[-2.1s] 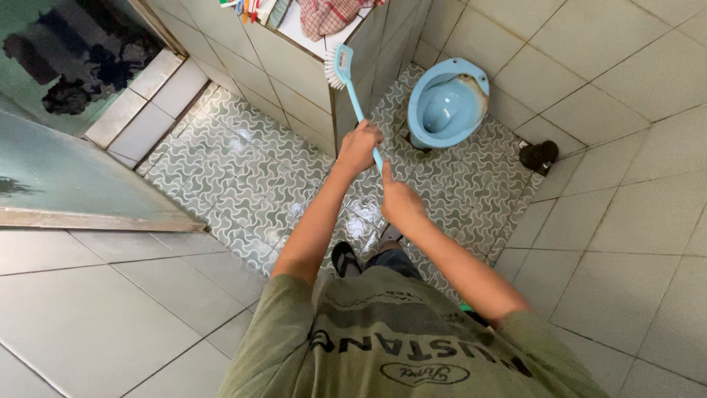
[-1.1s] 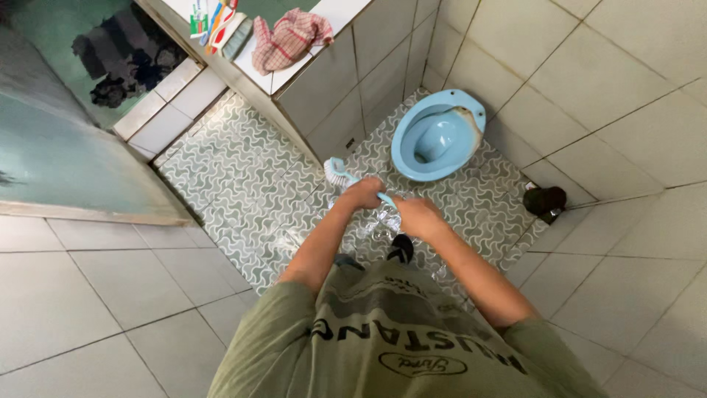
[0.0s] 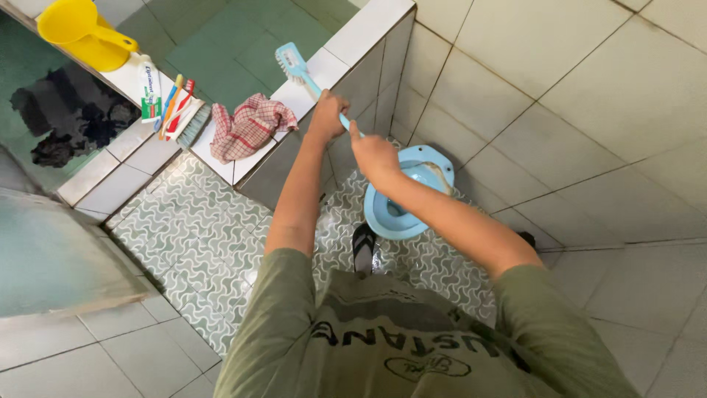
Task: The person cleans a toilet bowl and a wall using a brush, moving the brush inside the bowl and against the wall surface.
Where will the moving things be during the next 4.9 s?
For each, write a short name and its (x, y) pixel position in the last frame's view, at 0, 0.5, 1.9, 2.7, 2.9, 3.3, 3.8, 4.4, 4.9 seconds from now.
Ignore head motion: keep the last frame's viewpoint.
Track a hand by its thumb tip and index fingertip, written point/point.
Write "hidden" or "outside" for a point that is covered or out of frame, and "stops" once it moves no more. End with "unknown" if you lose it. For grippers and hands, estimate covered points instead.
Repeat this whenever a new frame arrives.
light blue toilet brush: (316, 91) (332, 72) (371, 46) (367, 59) (366, 71) (368, 97) (373, 134) (376, 116) (377, 85)
left hand: (347, 121)/(340, 116) (364, 111)/(356, 108) (393, 87)/(393, 77) (381, 103)/(386, 91) (383, 118)/(383, 110) (389, 142)/(383, 134) (396, 166)/(390, 160) (404, 146)/(397, 142) (405, 121)/(403, 114)
right hand: (367, 150)/(357, 122) (374, 145)/(364, 111) (399, 104)/(397, 87) (392, 134)/(392, 100) (393, 154)/(392, 117) (405, 174)/(402, 138) (422, 200)/(411, 166) (434, 176)/(421, 144) (439, 149)/(424, 115)

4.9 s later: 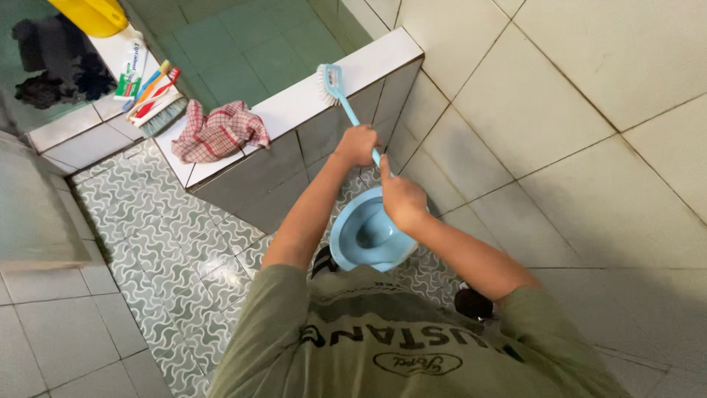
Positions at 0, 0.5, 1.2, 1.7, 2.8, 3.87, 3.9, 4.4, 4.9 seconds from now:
light blue toilet brush: (352, 117) (362, 98) (375, 74) (380, 99) (311, 122) (308, 151) (310, 153) (318, 130) (327, 103)
left hand: (373, 157)/(373, 150) (381, 140)/(376, 134) (385, 120)/(386, 114) (392, 141)/(392, 134) (335, 155)/(327, 150) (338, 191)/(330, 187) (341, 195)/(333, 191) (343, 172)/(336, 166) (348, 147)/(340, 139)
right hand: (394, 191)/(387, 155) (389, 169)/(387, 136) (389, 150)/(391, 119) (405, 181)/(404, 142) (346, 188)/(340, 150) (352, 226)/(343, 189) (353, 229)/(345, 191) (356, 211)/(350, 172) (352, 183)/(354, 146)

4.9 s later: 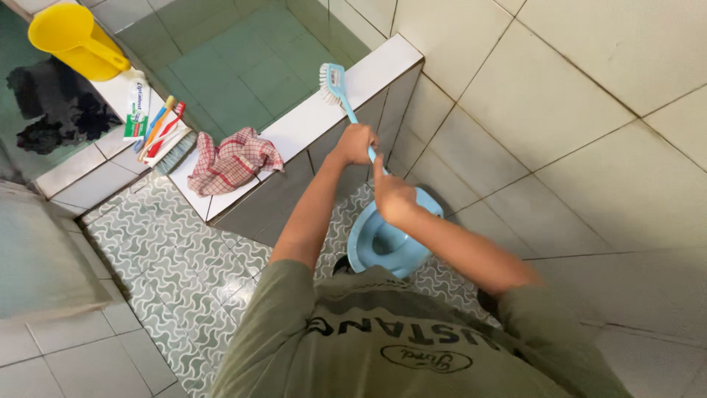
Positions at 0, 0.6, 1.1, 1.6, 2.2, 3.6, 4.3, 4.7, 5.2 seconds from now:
light blue toilet brush: (351, 116) (361, 90) (382, 101) (380, 122) (360, 139) (349, 131) (391, 105) (400, 96) (392, 94)
left hand: (376, 157)/(367, 150) (379, 133)/(376, 127) (389, 148)/(389, 141) (395, 162)/(389, 154) (385, 171)/(376, 166) (382, 161)/(372, 159) (407, 147)/(402, 139) (411, 133)/(411, 127) (409, 135)/(411, 129)
right hand: (387, 194)/(385, 156) (384, 172)/(387, 134) (399, 185)/(402, 150) (403, 200)/(405, 161) (404, 203)/(394, 169) (396, 199)/(388, 168) (420, 177)/(410, 139) (422, 168)/(416, 128) (427, 171)/(411, 130)

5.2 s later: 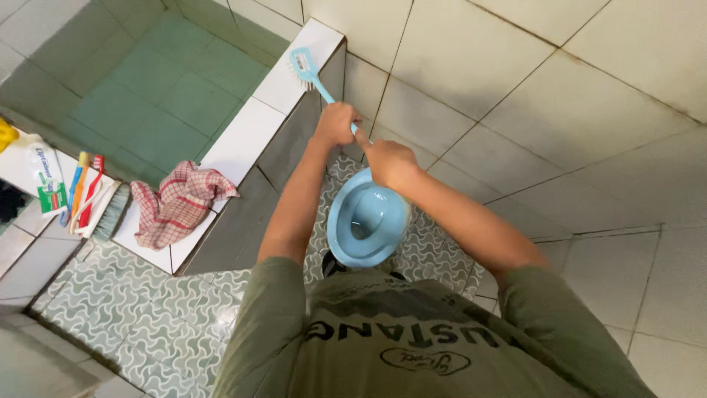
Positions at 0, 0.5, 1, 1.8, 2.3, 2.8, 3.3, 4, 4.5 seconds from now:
light blue toilet brush: (328, 97) (325, 112) (331, 139) (313, 169) (313, 152) (314, 131) (319, 111) (321, 95) (322, 115)
left hand: (356, 133)/(356, 127) (350, 148)/(347, 140) (359, 174)/(357, 166) (350, 195)/(342, 189) (347, 182)/(343, 177) (348, 171)/(347, 162) (340, 156)/(340, 147) (349, 122)/(349, 117) (348, 145)/(348, 137)
right hand: (384, 168)/(356, 130) (377, 181)/(359, 144) (400, 206)/(375, 171) (399, 224)/(366, 193) (392, 215)/(362, 183) (387, 206)/(361, 170) (370, 193)/(353, 151) (375, 159)/(353, 122) (379, 178)/(356, 144)

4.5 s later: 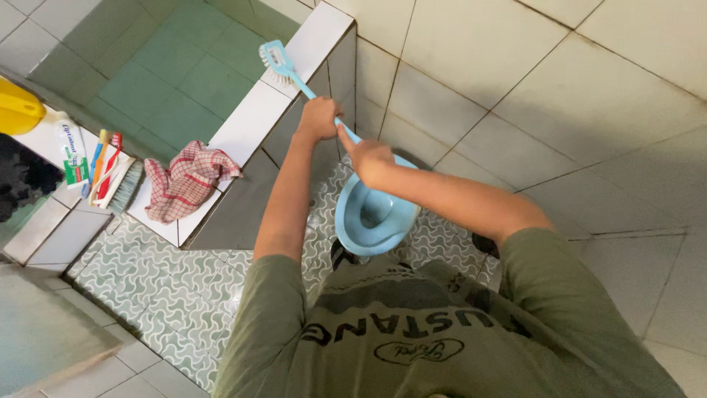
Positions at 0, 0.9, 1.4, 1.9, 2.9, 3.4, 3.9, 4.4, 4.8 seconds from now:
light blue toilet brush: (309, 94) (311, 137) (322, 155) (342, 160) (302, 154) (259, 199) (197, 291) (179, 317) (167, 316)
left hand: (338, 126)/(339, 118) (344, 164)/(339, 156) (356, 184)/(352, 176) (368, 189)/(367, 181) (315, 202)/(313, 194) (280, 241)/(279, 233) (221, 320)/(225, 311) (203, 336)/(212, 330) (189, 348)/(202, 332)
right hand: (366, 160)/(343, 124) (376, 196)/(350, 166) (395, 213)/(368, 185) (409, 224)/(384, 191) (326, 256)/(320, 208) (272, 301)/(274, 257) (216, 394)/(213, 349) outside/(197, 376) outside/(184, 378)

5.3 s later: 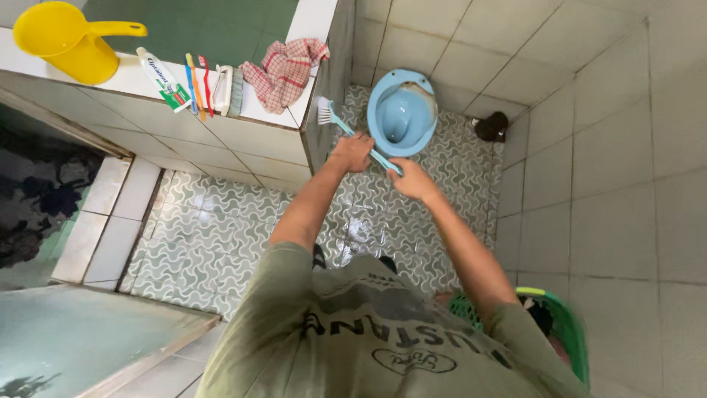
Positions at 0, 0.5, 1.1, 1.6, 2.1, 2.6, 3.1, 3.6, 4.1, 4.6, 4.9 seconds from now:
light blue toilet brush: (351, 134) (326, 134) (331, 139) (340, 147) (354, 157) (405, 98) outside outside outside outside outside
left hand: (365, 161)/(370, 143) (344, 167)/(343, 164) (350, 170)/(348, 165) (359, 177)/(357, 173) (375, 182)/(369, 180) (426, 115)/(414, 120) (419, 2)/(409, 16) outside outside outside outside
right hand: (388, 172)/(387, 164) (348, 195)/(348, 175) (365, 201)/(362, 181) (380, 210)/(376, 193) (404, 216)/(398, 196) (460, 146)/(458, 134) (439, 33)/(439, 19) outside outside outside outside

